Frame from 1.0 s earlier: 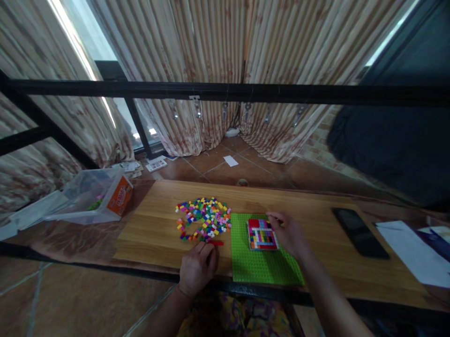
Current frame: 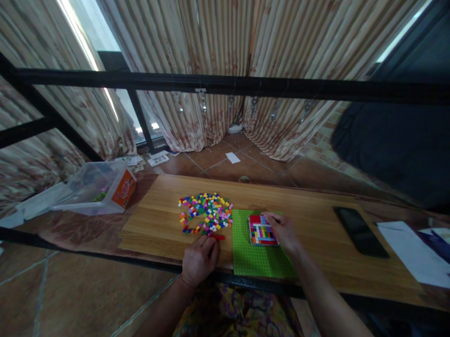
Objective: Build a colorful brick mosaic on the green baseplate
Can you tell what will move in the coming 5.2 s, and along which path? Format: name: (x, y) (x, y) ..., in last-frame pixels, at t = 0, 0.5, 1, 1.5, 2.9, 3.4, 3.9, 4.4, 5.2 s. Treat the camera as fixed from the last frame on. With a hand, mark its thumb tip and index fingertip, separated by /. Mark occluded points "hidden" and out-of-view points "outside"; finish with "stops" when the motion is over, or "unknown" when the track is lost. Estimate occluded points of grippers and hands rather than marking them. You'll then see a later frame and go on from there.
left hand: (217, 244)/(216, 247) (216, 250)/(217, 255) (217, 253)/(218, 256) (215, 251)/(218, 251) (213, 244)/(215, 241) stops
right hand: (264, 214)/(260, 216) (250, 218)/(246, 216) (201, 226)/(198, 227) (207, 222)/(203, 226) (277, 216)/(271, 213) (268, 217)/(265, 215) (266, 217)/(264, 215) (256, 225)/(250, 220) (217, 239)/(209, 237)

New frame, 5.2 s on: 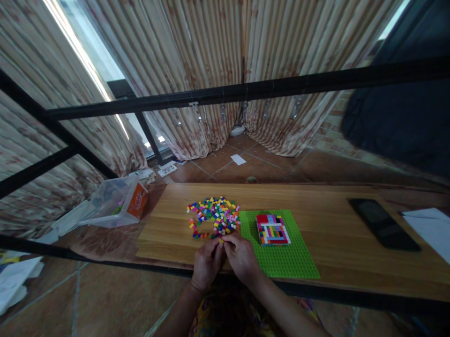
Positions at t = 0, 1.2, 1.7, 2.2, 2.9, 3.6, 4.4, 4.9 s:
small yellow brick: (221, 242) (224, 240) (224, 240) (223, 241) (222, 243) (240, 241) (282, 214) (280, 215)
right hand: (226, 242)/(218, 240) (279, 215)/(275, 215) (277, 216)/(274, 215) (283, 215)/(280, 210) (226, 245)/(217, 244) (242, 243)/(238, 242) (280, 215)/(276, 215) (282, 215)/(277, 213)

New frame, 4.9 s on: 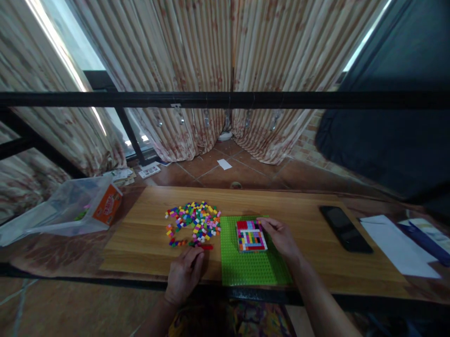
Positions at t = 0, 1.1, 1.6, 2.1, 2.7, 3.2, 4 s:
pile of small colorful bricks: (193, 223) (193, 223) (193, 223) (193, 223) (190, 226) (194, 232) (200, 234)
left hand: (202, 256)/(205, 253) (202, 256)/(205, 254) (214, 269)/(215, 259) (243, 287)/(241, 263) (165, 224)/(160, 213) (186, 218)/(189, 209) (188, 203)/(192, 198)
right hand: (260, 221)/(256, 220) (256, 221)/(254, 222) (266, 222)/(261, 219) (282, 235)/(279, 233) (201, 213)/(204, 202) (189, 217)/(189, 208) (225, 215)/(219, 211)

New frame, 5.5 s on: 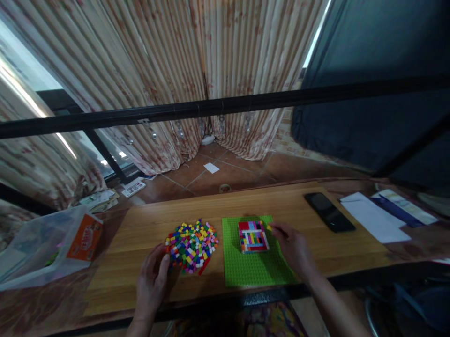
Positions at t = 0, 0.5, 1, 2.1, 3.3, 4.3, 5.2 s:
small yellow brick: (269, 227) (260, 223) (258, 223) (255, 221) (259, 225) stops
small blue brick: hidden hidden hidden hidden hidden (211, 256) (264, 225)
right hand: (273, 229)/(269, 227) (263, 223)/(257, 226) (260, 225)/(257, 225) (254, 219)/(252, 223) (213, 260)/(205, 258) (213, 260)/(210, 258) (263, 228)/(262, 225)

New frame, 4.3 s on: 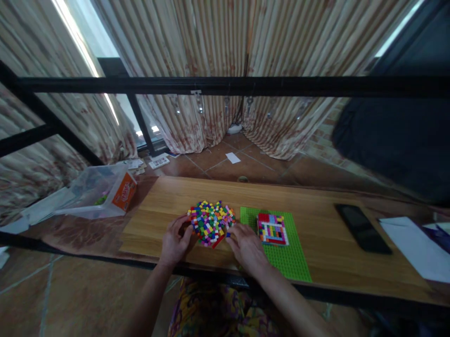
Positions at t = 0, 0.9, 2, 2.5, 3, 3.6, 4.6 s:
small blue brick: (229, 234) (286, 221) (284, 218) (282, 217) (283, 220) stops
right hand: (230, 238)/(226, 236) (285, 224)/(283, 220) (284, 216)/(282, 215) (282, 216)/(281, 217) (280, 218)/(278, 216) (226, 235)/(216, 237) (260, 236)/(256, 231)

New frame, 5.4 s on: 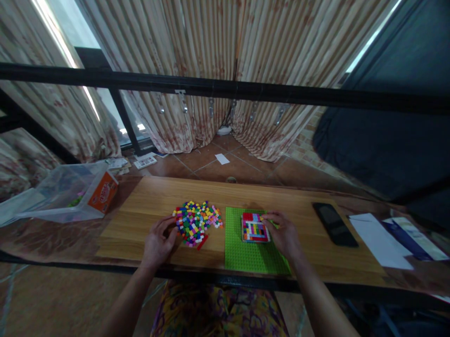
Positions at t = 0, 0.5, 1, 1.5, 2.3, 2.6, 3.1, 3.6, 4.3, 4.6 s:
long red brick: (202, 242) (202, 242) (202, 242) (202, 242) (202, 242) (201, 243) (231, 245) (268, 224) (262, 219) (260, 217)
right hand: (264, 219)/(261, 219) (264, 218)/(260, 220) (268, 216)/(266, 212) (260, 215)/(258, 212) (208, 244)/(201, 243) (206, 242)/(202, 243) (236, 247)/(232, 247) (273, 226)/(270, 225) (267, 224)/(265, 221) (268, 219)/(266, 215)

